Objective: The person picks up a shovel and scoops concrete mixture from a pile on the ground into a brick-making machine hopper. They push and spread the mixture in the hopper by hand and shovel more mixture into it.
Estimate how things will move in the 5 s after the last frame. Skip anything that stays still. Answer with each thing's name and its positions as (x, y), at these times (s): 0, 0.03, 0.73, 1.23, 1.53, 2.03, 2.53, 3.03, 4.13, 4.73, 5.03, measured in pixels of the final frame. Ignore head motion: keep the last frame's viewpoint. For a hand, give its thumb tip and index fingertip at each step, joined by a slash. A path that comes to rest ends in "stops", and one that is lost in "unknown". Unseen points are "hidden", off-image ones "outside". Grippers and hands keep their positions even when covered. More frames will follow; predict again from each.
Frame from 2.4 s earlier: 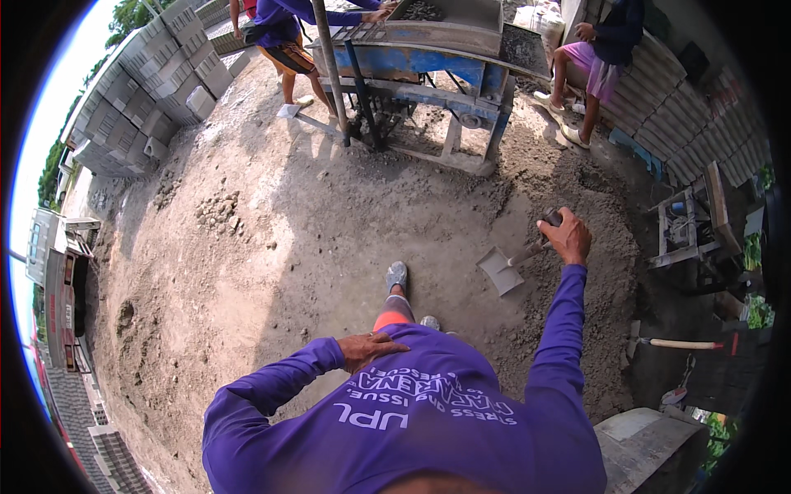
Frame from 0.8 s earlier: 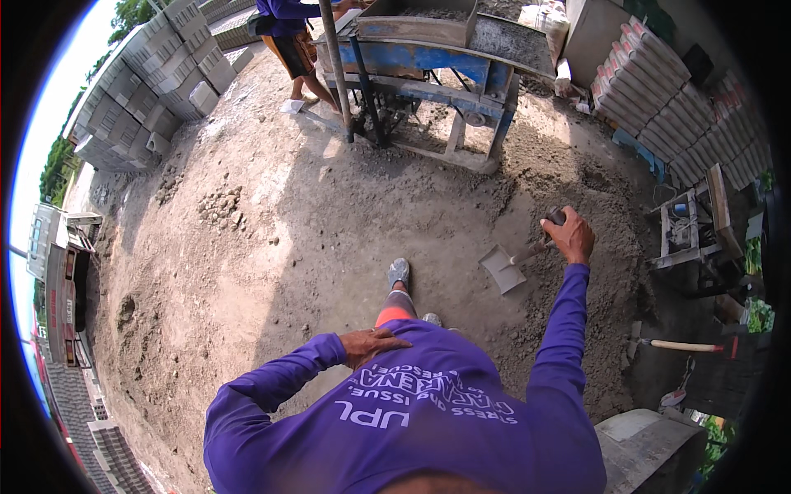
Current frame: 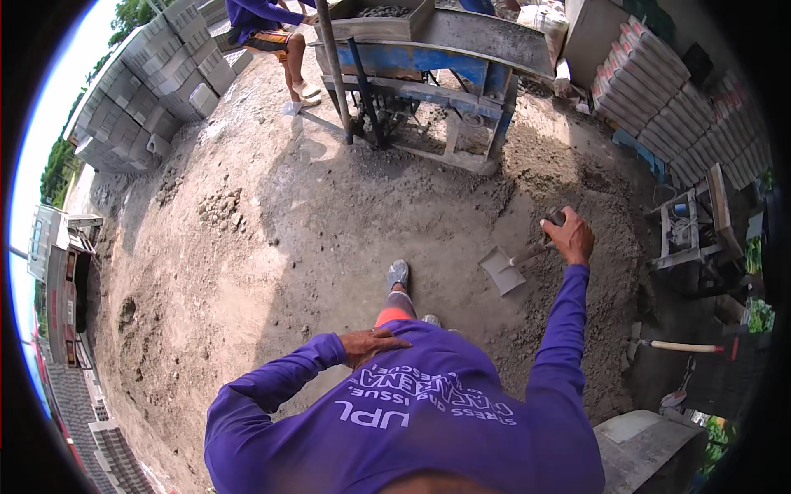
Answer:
metal shovel with dark D-handle: (528, 253) (528, 253) (530, 255) (533, 255) (535, 255) (534, 254) (533, 255) (533, 254) (535, 237) (530, 235) (533, 246)
left hand: (377, 368)/(409, 344) (377, 367)/(409, 344) (380, 370)/(411, 346) (375, 371)/(406, 345) (377, 369)/(405, 345) (379, 360)/(403, 344) (379, 355)/(405, 341) (374, 365)/(407, 338) (375, 323)/(409, 300) (359, 281)/(401, 263) (363, 266)/(394, 255)
right hand: (546, 223)/(562, 218) (546, 223)/(562, 218) (548, 222)/(563, 221) (547, 220)/(562, 218) (544, 222)/(559, 219) (543, 222)/(559, 218) (545, 221)/(560, 218) (546, 221)/(561, 219) (560, 212)/(574, 208) (572, 216)/(586, 219) (588, 226)/(600, 236)

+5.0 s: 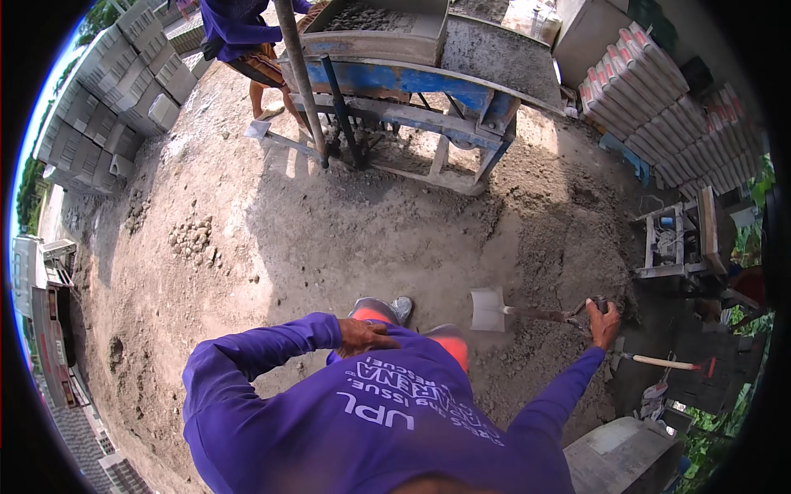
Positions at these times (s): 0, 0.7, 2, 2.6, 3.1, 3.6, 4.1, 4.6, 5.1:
metal shovel with dark D-handle: (534, 314) (557, 303) (543, 294) (536, 312) (547, 286) (552, 269) (561, 297) (488, 359) (473, 399)
left hand: (370, 362)/(400, 345) (397, 301)/(424, 279) (514, 75)/(504, 71) (518, 75)/(510, 71) (519, 75)/(512, 72) (518, 78)/(511, 72) (521, 71)/(519, 67) (502, 332)/(485, 341) (481, 405)/(476, 405)
right hand: (590, 301)/(599, 306) (608, 288)/(616, 296) (591, 308)/(598, 321) (598, 332)/(598, 345) (604, 289)/(612, 303) (594, 272)/(603, 284) (576, 321)/(579, 336) (443, 476)/(433, 477) (398, 493)/outside

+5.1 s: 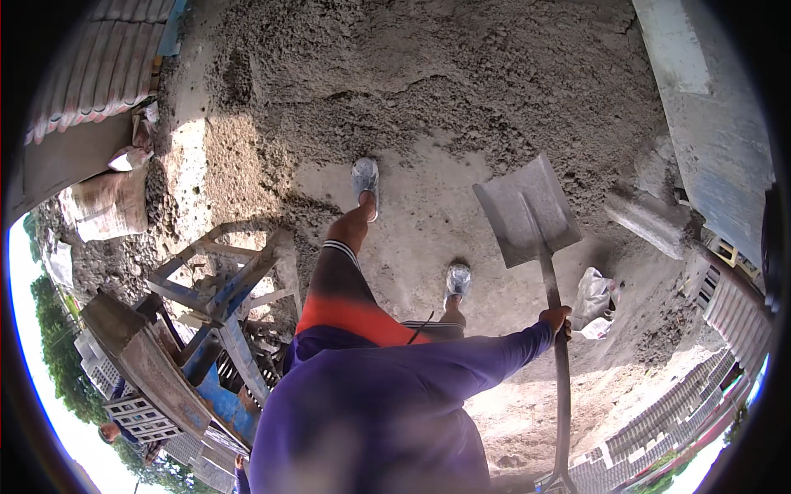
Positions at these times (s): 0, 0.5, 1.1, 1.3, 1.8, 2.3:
metal shovel with dark D-handle: (556, 315) (414, 169) (352, 203) (204, 193) (75, 364) (521, 151)
left hand: (569, 301)/(565, 308) (403, 118)/(402, 123) (327, 154)/(333, 162) (179, 156)/(189, 159) (75, 340)/(79, 336) (511, 125)/(517, 135)
right hand: (577, 478)/(575, 480) (495, 297)/(491, 306) (551, 359)/(551, 371) (576, 295)/(577, 327) unknown

